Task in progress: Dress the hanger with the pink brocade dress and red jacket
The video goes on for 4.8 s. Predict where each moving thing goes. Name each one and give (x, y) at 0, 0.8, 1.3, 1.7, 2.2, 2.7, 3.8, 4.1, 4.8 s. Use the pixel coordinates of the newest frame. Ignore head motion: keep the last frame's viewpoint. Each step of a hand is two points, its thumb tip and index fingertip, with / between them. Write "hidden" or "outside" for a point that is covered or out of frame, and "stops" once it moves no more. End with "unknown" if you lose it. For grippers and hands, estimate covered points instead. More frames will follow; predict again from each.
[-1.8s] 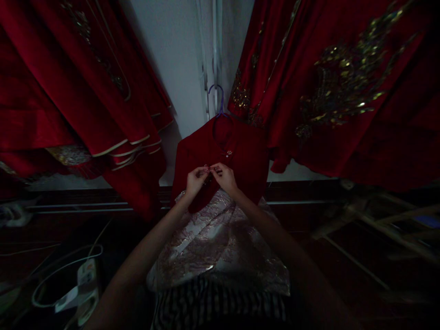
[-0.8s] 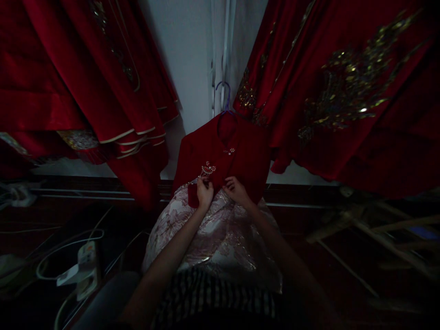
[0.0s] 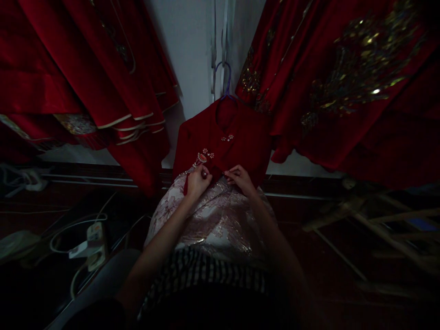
right hand: (227, 174)/(232, 174) (220, 179)/(221, 176) (218, 180)/(215, 176) (216, 180)/(215, 174) (216, 177)/(214, 173) (216, 173)/(214, 170) (225, 171)/(225, 171) (219, 172)/(217, 172) (221, 172)/(220, 172)

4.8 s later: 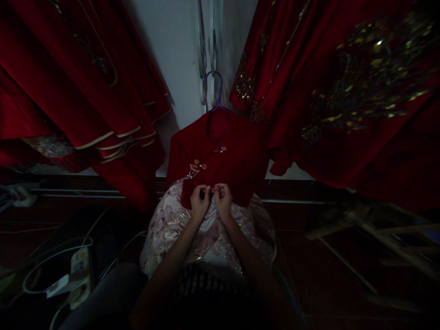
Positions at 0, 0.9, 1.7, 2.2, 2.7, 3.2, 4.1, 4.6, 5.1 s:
red jacket: (218, 159) (218, 158) (219, 159) (221, 161) (222, 161) (221, 162) (209, 131) (170, 190) (167, 199)
pink brocade dress: (209, 237) (209, 237) (209, 237) (209, 237) (209, 237) (209, 237) (209, 237) (218, 214) (220, 216)
left hand: (208, 187)/(208, 187) (201, 165)/(201, 165) (211, 160)/(212, 160) (224, 148)/(222, 145) (222, 151)/(221, 150) (216, 146)/(219, 146) (171, 137)/(170, 134) (193, 197)/(189, 201) (191, 149)/(187, 133)
right hand: (217, 187)/(216, 186) (217, 187)/(217, 187) (217, 187)/(217, 187) (217, 187)/(217, 187) (217, 188)/(216, 187) (222, 186)/(222, 187) (248, 125)/(251, 132) (253, 132)/(254, 139) (260, 128)/(258, 127)

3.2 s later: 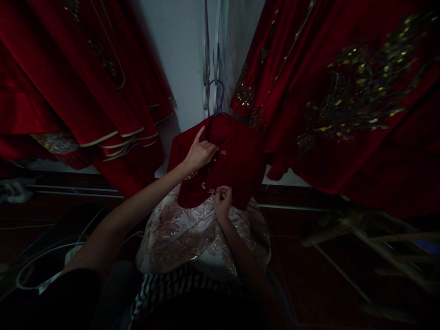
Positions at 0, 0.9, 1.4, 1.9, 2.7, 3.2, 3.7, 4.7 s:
red jacket: (220, 165) (211, 136) (172, 189) (170, 196) stops
pink brocade dress: (203, 236) (203, 236) (213, 215) (214, 218) (214, 218) (214, 225) stops
left hand: (216, 150)/(219, 150) (173, 140)/(172, 136) (192, 198)/(187, 202) (192, 152)/(189, 136) (179, 151)/(171, 152) (204, 174)/(199, 174) (221, 173)/(219, 171) (226, 167)/(226, 170)
right hand: (220, 189)/(220, 189) (247, 132)/(250, 138) (251, 138)/(253, 145) (258, 135)/(257, 134) (270, 151)/(267, 152) (256, 156)/(253, 156) (274, 142)/(270, 142) (260, 133)/(255, 133)

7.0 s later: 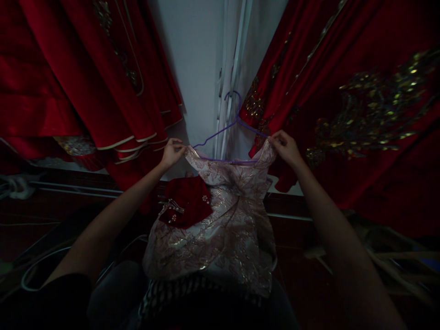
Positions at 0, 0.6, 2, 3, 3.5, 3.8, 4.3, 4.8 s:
red jacket: (187, 200) (190, 199) (205, 171) (188, 158) (201, 160) (212, 158) (224, 157) (226, 161)
pink brocade dress: (221, 225) (222, 224) (223, 231) (210, 240) stops
purple plastic hanger: (237, 120) (237, 120) (231, 122) (227, 119) (227, 121) (228, 120) (230, 122) (230, 123)
left hand: (186, 148)/(186, 148) (188, 160)/(186, 158) (221, 129)/(216, 133) (196, 137)/(193, 141) (197, 141)/(192, 144) (200, 145)/(197, 145) (202, 148)/(201, 146) (202, 149)/(200, 146)
right hand: (269, 138)/(272, 141) (265, 141)/(267, 144) (260, 141)/(266, 150) (219, 150)/(213, 151) unknown

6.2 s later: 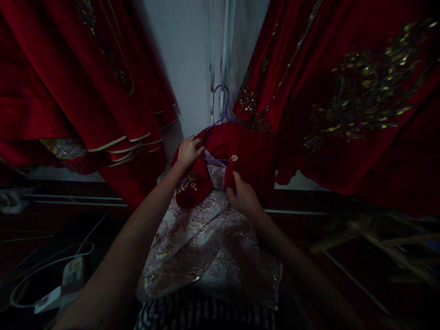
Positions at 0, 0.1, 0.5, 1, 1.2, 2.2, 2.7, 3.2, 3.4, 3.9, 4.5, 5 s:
red jacket: (230, 154) (229, 154) (228, 151) (225, 149) (223, 146) (223, 150) (223, 148) (224, 146) (223, 147) (224, 161) stops
left hand: (203, 147)/(201, 147) (204, 147)/(202, 147) (197, 146)/(193, 147) (200, 148)/(197, 151) (198, 148)/(194, 150) (198, 145)/(195, 145) (200, 167)/(195, 160) (205, 162)/(204, 158) (207, 157)/(206, 155) (216, 166)/(217, 163) (222, 164)/(219, 165) (222, 163)/(220, 164)
right hand: (229, 188)/(229, 173) (228, 187)/(226, 172) (240, 194)/(230, 173) (257, 147)/(257, 137) (263, 142)/(260, 138) (260, 134)/(260, 136) (241, 154)/(252, 146) (242, 156)/(241, 150) (238, 155)/(238, 153) (224, 161)/(224, 158) stops

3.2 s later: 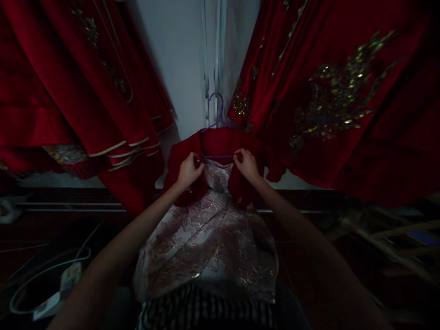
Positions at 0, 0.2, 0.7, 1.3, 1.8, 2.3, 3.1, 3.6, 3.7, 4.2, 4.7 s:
red jacket: (219, 148) (218, 149) (219, 162) (218, 164) (220, 162) (219, 163) (219, 164) (218, 168) (218, 167) (217, 166) (218, 161)
left hand: (202, 164)/(200, 160) (203, 159)/(202, 157) (212, 167)/(213, 165) (217, 165)/(215, 166) (217, 165)/(215, 165) (217, 165)/(214, 166) (224, 180)/(223, 171) (218, 175)/(223, 178) (222, 184)/(221, 183) (205, 179)/(205, 180) (201, 174)/(195, 169)
right hand: (236, 158)/(235, 152) (232, 157)/(232, 154) (219, 162)/(219, 159) (220, 160)/(220, 159) (220, 160)/(220, 158) (220, 161)/(222, 157) (227, 176)/(232, 169) (235, 187)/(231, 179) (234, 189)/(230, 181) (208, 179)/(211, 176) (206, 170)/(206, 169)

